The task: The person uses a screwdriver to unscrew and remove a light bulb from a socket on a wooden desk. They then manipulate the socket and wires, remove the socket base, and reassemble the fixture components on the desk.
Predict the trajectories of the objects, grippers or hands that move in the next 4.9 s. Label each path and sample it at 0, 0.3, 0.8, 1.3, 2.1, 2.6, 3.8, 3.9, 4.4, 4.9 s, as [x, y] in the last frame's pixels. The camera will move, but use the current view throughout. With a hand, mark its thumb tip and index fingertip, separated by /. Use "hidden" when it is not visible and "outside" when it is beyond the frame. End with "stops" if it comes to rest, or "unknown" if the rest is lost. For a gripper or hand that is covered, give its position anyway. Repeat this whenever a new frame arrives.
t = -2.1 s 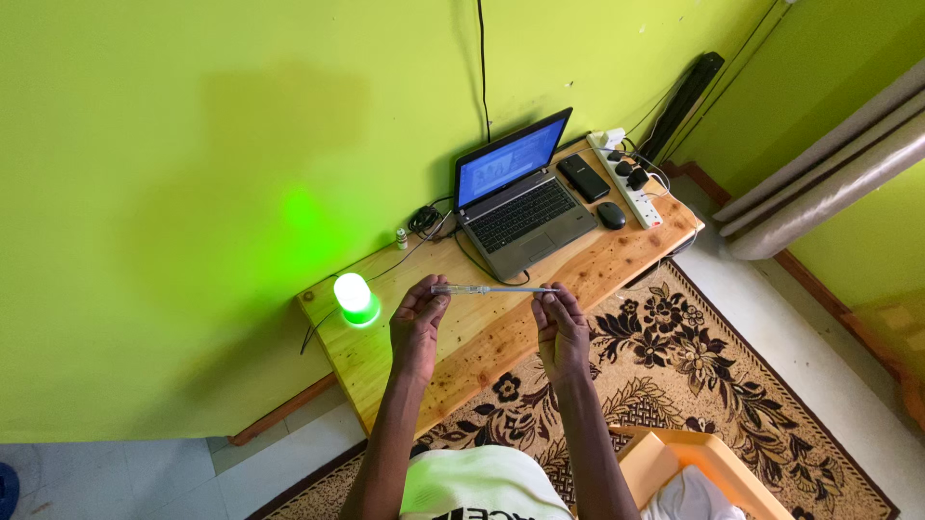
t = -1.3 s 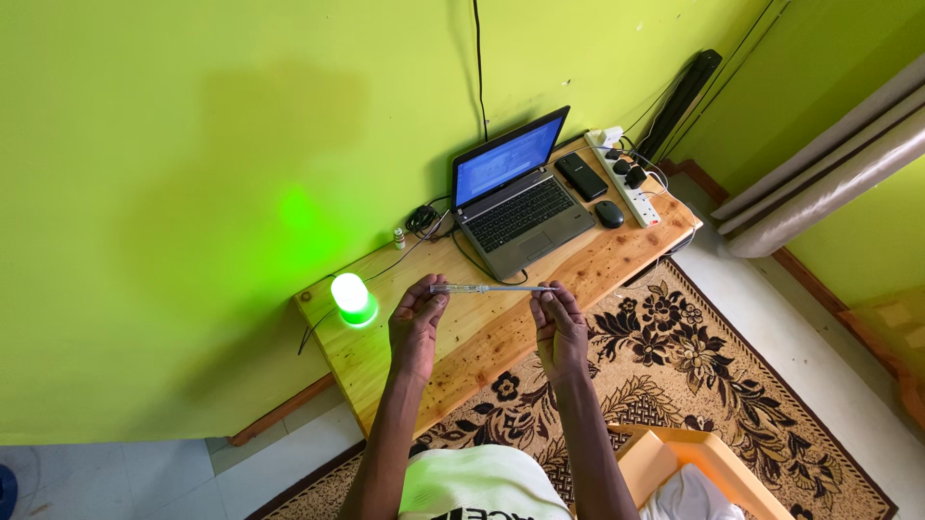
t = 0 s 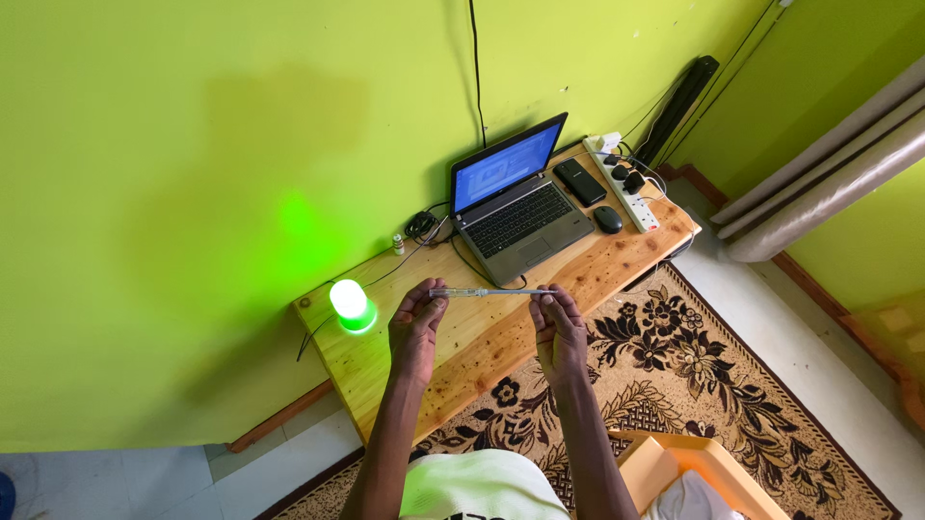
clear-handled tester screwdriver: [491, 292] [486, 293] [472, 297] [434, 327] [340, 410] [343, 392] [361, 358] [365, 352] [414, 347] [474, 341]
green plastic cup: [351, 306] [351, 306] [351, 306] [351, 306] [361, 294] [382, 268] [473, 257] [482, 263] stops
left hand: [441, 304]/[433, 284] [434, 303]/[427, 285] [421, 307]/[416, 292] [383, 336]/[387, 327] [282, 393]/[294, 384] [281, 384]/[291, 378] [311, 374]/[318, 369] [319, 371]/[328, 368] [388, 366]/[387, 363] [455, 382]/[447, 371]
right hand: [550, 300]/[552, 288] [552, 298]/[548, 287] [536, 301]/[535, 292] [492, 321]/[488, 319] [359, 313]/[378, 267] [368, 284]/[386, 249] [467, 275]/[494, 247] [466, 288]/[493, 265] [416, 357]/[400, 355] [459, 364]/[440, 369]

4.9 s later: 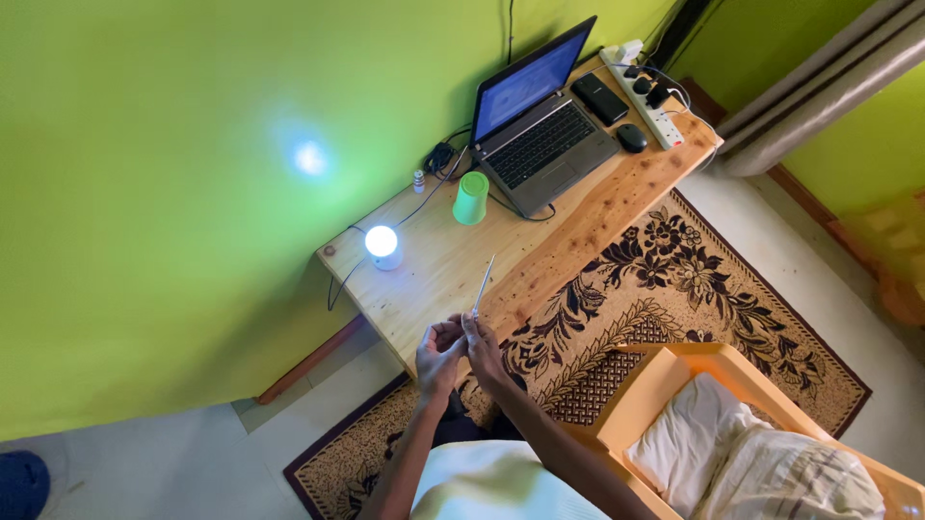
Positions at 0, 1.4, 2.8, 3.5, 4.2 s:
clear-handled tester screwdriver: [481, 290] [740, 237] [759, 70] [713, 88] [709, 78]
left hand: [467, 333]/[457, 323] [755, 250]/[746, 260] [773, 70]/[751, 71] [726, 93]/[718, 101] [720, 93]/[717, 101]
right hand: [469, 315]/[450, 321] [735, 257]/[720, 253] [745, 78]/[741, 77] [732, 83]/[726, 82] [730, 80]/[724, 81]

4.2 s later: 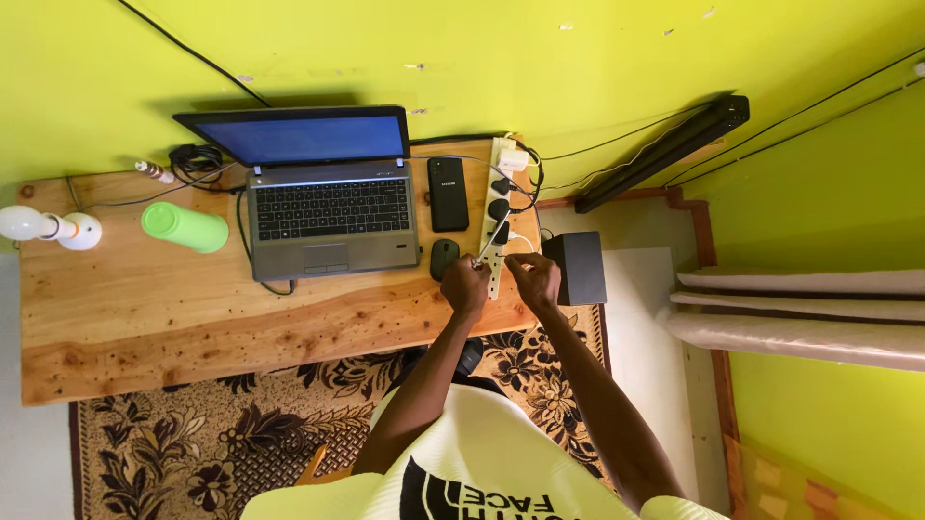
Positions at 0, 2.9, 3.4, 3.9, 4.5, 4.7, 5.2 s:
clear-handled tester screwdriver: [490, 241] [238, 103] [19, 91] outside outside outside outside
thin blue lamp wire: [127, 201] outside [348, 122] [82, 235] outside outside [9, 242]
left hand: [485, 265]/[479, 270] [276, 99]/[333, 77] outside unknown

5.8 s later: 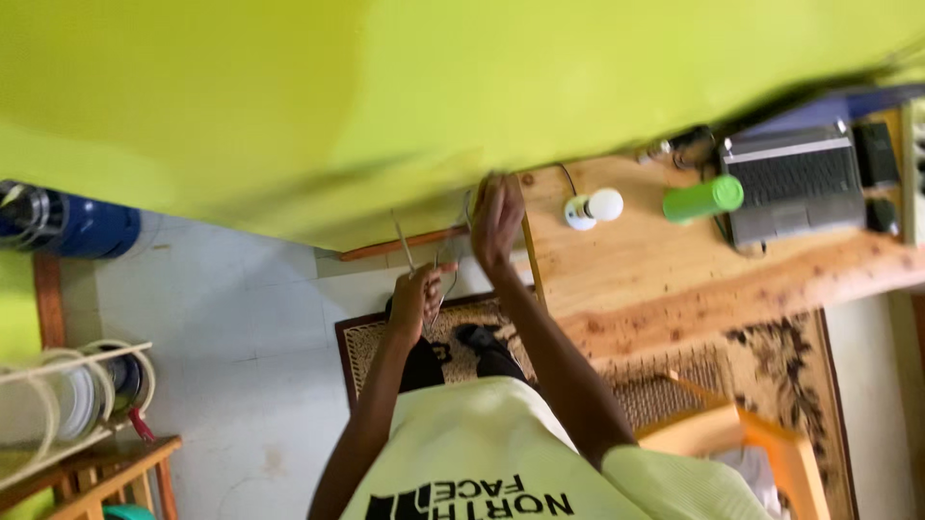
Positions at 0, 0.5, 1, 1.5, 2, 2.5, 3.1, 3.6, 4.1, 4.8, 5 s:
clear-handled tester screwdriver: [406, 251] [470, 176] [480, 189] [471, 203] [488, 201] [482, 224] [493, 211] [472, 226] [440, 244] [598, 307] [614, 321]
thin blue lamp wire: [454, 274] [491, 243] [515, 180] [506, 186] [519, 216] [521, 215] [515, 196] [483, 229] [493, 248] [600, 343] [623, 357]
left hand: [436, 268]/[452, 273] [484, 201]/[498, 218] [488, 201]/[483, 214] [481, 210]/[478, 219] [492, 205]/[491, 215] [483, 239]/[491, 241] [493, 224]/[499, 224] [472, 239]/[472, 246] [454, 257]/[446, 231] [598, 320]/[592, 317] [617, 333]/[609, 330]
right hand: [502, 173]/[490, 198] [496, 253]/[491, 269] [550, 194]/[559, 186] [538, 172]/[566, 152] [545, 171]/[561, 162] [539, 166]/[555, 160] [546, 176]/[544, 167] [493, 241]/[491, 244] [571, 260]/[544, 278] [607, 370]/[590, 363] [634, 364]/[622, 369]

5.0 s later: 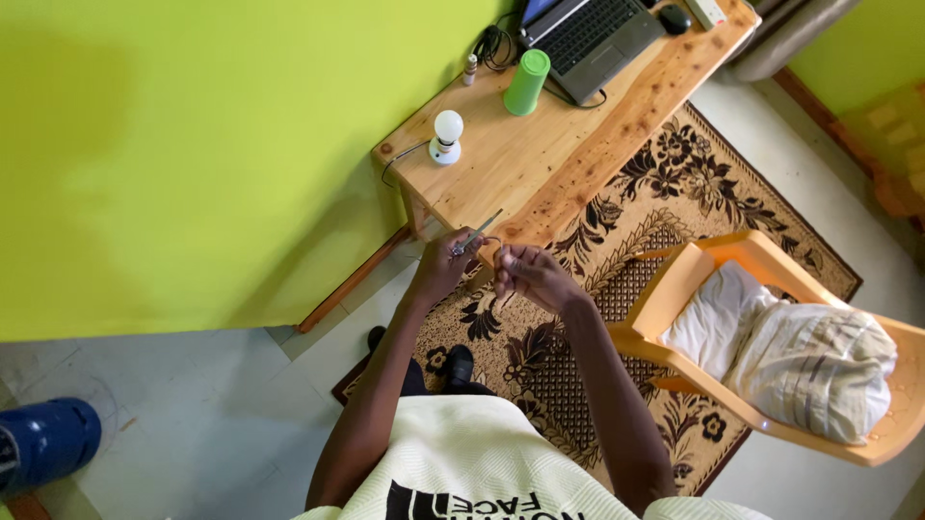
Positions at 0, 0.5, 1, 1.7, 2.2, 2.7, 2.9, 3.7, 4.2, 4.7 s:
clear-handled tester screwdriver: [477, 233] [489, 239] [464, 194] [426, 114] [458, 150] [444, 140] [451, 177] [456, 180] [431, 125] [443, 171]
thin blue lamp wire: [499, 256] [499, 230] [492, 190] [461, 166] [458, 147] [474, 155] [505, 129] [495, 139] [448, 167] [492, 141]
left hand: [481, 240]/[482, 243] [491, 246]/[494, 239] [477, 202]/[483, 207] [452, 135]/[458, 135] [452, 166]/[448, 169] [459, 158]/[459, 177] [452, 185]/[455, 190] [459, 192]/[460, 203] [442, 143]/[449, 142] [443, 184]/[447, 194]
right hand: [507, 256]/[500, 265] [512, 215]/[501, 220] [510, 183]/[495, 184] [474, 158]/[458, 160] [463, 156]/[454, 154] [485, 139]/[471, 139] [499, 132]/[491, 130] [490, 137]/[481, 137] [465, 155]/[448, 162] [498, 139]/[487, 144]

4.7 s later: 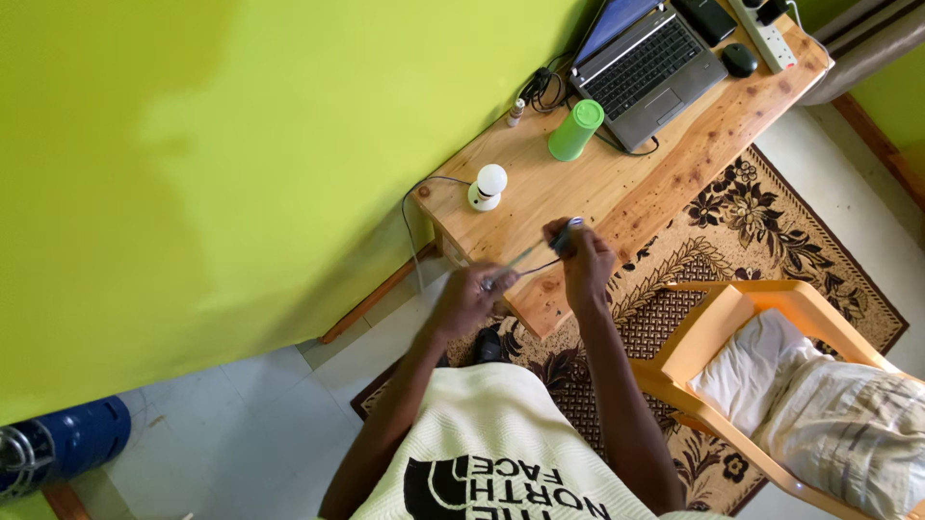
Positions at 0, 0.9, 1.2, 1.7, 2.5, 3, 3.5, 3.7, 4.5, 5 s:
clear-handled tester screwdriver: [513, 263] [532, 256] [517, 214] [507, 251] [495, 198] [478, 227] [455, 223] [451, 218] [469, 227] [464, 224]
thin blue lamp wire: [565, 234] [536, 235] [511, 260] [548, 218] [502, 260] [506, 245] [501, 261] [498, 265] [490, 254] [483, 263]
left hand: [515, 282]/[514, 283] [514, 265]/[512, 260] [509, 229]/[506, 226] [510, 267]/[507, 273] [502, 224]/[505, 226] [494, 244]/[498, 245] [479, 240]/[485, 243] [484, 239]/[478, 246] [478, 245]/[481, 254] [469, 245]/[468, 259]
right hand: [570, 227]/[557, 231] [543, 233]/[529, 235] [526, 249]/[505, 249] [561, 211]/[545, 205] [520, 241]/[494, 247] [518, 235]/[499, 236] [523, 256]/[504, 257] [522, 254]/[515, 266] [513, 239]/[494, 247] [506, 254]/[493, 256]

